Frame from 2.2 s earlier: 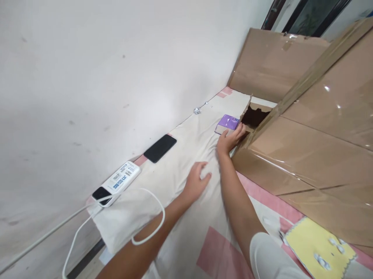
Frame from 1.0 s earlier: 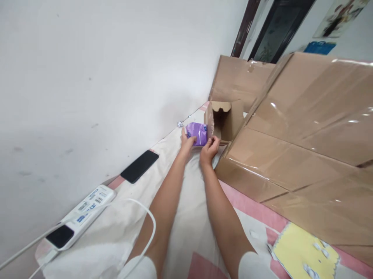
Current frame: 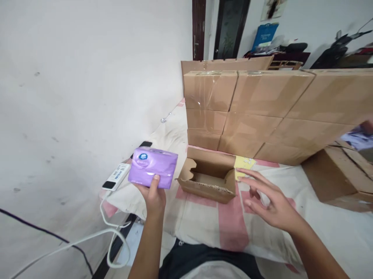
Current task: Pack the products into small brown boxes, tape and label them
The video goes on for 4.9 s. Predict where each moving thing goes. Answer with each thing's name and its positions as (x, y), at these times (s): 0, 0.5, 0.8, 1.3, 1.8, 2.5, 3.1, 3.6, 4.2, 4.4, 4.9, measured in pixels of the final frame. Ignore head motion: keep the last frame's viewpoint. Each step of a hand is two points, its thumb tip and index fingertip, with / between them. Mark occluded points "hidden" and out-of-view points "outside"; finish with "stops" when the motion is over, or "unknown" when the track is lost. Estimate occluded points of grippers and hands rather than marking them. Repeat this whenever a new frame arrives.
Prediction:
purple tissue pack: (153, 167) (217, 157) (210, 179) (208, 180) (206, 182) (243, 210) (243, 210) (243, 210) hidden hidden hidden
small brown cardboard box: (208, 177) (207, 186) (209, 180) (209, 179) (210, 178) (228, 200) (230, 203) (227, 204) (226, 202) (227, 200) (228, 198)
left hand: (157, 174)/(134, 166) (196, 186)/(190, 164) (190, 195)/(201, 195) (190, 197)/(203, 199) (190, 193)/(200, 196) (203, 215)/(211, 215) (205, 211)/(214, 198) (205, 187)/(204, 168) (213, 199)/(217, 188) (221, 212)/(224, 192) (219, 210)/(223, 192)
right hand: (241, 198)/(233, 181) (216, 176)/(217, 135) (218, 191)/(202, 166) (214, 188)/(200, 173) (210, 182)/(202, 179) (237, 192)/(232, 188) (257, 208)/(235, 203) (263, 202)/(255, 179) (265, 194)/(246, 188) (287, 188)/(275, 184) (267, 187)/(270, 196)

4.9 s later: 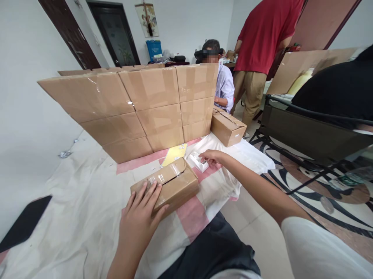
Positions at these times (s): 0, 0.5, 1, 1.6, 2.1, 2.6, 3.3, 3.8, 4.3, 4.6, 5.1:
small brown cardboard box: (166, 187) (166, 182) stops
strip of clear tape: hidden hidden hidden hidden hidden (209, 166) (180, 206) (159, 191) (156, 183) stops
left hand: (165, 204)/(161, 185) (165, 204)/(161, 185) (164, 204)/(161, 184) (164, 201)/(161, 181) (166, 197)/(163, 180) (166, 197)/(163, 181) (178, 203)/(180, 201) (130, 204)/(127, 211) (147, 185)/(146, 185) (148, 188)/(143, 172) (152, 188)/(144, 168)
right hand: (198, 157)/(202, 162) (201, 156)/(213, 159) (200, 161)/(211, 159) (208, 160)/(216, 162) (208, 160)/(217, 163) (206, 163)/(217, 168) (181, 216)/(189, 220) (182, 175)/(187, 178) (163, 184)/(159, 173) stops

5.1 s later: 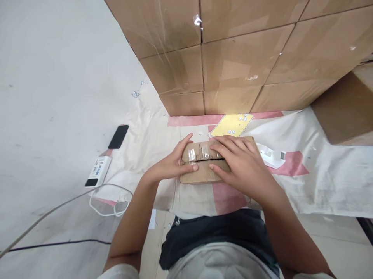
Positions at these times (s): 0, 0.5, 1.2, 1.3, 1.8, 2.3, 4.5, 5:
small brown cardboard box: (217, 160) (214, 159) (191, 161) (187, 159) (196, 167) (197, 176) hidden (193, 175)
left hand: (199, 164)/(194, 134) (198, 158)/(192, 131) (185, 146)/(190, 136) (182, 148)/(187, 137) (173, 153)/(181, 144) (175, 153)/(184, 147) unknown
right hand: (212, 163)/(211, 149) (213, 159)/(213, 145) (206, 155)/(209, 142) (204, 153)/(204, 142) (254, 120)/(250, 124) (240, 120)/(244, 118) (241, 189)/(241, 191) (237, 191)/(240, 177)

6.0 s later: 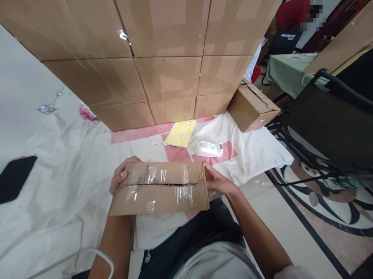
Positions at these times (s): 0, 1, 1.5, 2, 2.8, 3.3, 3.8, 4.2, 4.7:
small brown cardboard box: (160, 188) (165, 183) (287, 152) (273, 133) stops
taller brown cardboard box: hidden hidden hidden hidden (87, 85) (87, 83) (79, 92) (29, 109) (144, 183)
pink and blue wipes pack: (88, 114) (88, 114) (88, 114) (88, 114) (88, 114) (88, 114) (75, 119) outside (115, 169)
left hand: (124, 173)/(137, 166) (125, 168)/(138, 159) (136, 165)/(147, 160) (134, 157)/(139, 155) (74, 139)/(78, 137) (87, 139)/(84, 135) (43, 104)/(46, 107) outside (65, 193)/(77, 150)
right hand: (202, 185)/(199, 173) (202, 210)/(204, 164) (281, 174)/(309, 169) unknown

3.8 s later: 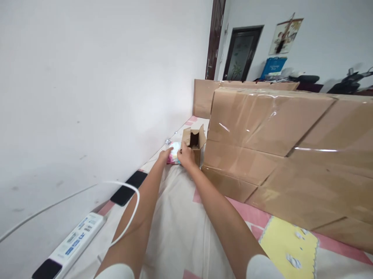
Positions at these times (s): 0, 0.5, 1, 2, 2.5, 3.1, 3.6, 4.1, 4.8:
taller brown cardboard box: (194, 144) (193, 193) hidden hidden hidden hidden hidden hidden hidden
pink and blue wipes pack: (174, 153) (129, 186) (205, 271) (215, 275) outside outside outside hidden hidden
left hand: (171, 144)/(170, 145) (110, 196)/(126, 185) outside outside unknown
right hand: (180, 151)/(182, 143) (200, 223)/(192, 192) outside outside unknown

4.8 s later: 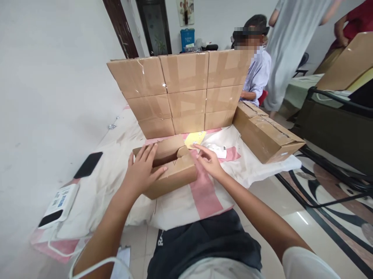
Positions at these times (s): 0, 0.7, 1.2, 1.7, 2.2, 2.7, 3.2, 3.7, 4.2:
left hand: (164, 166)/(158, 146) (170, 168)/(158, 148) (166, 169)/(164, 159) (165, 168)/(164, 160) (165, 168)/(164, 160) (164, 169)/(163, 160) (165, 169)/(166, 159) (235, 167)/(224, 150) (226, 152)/(215, 140)
right hand: (196, 154)/(192, 147) (219, 149)/(222, 149) (218, 148)/(223, 150) (218, 153)/(224, 151) (221, 147)/(225, 148) (220, 149)/(224, 149) (219, 149)/(218, 144) (221, 148)/(218, 142) (236, 155)/(237, 151)

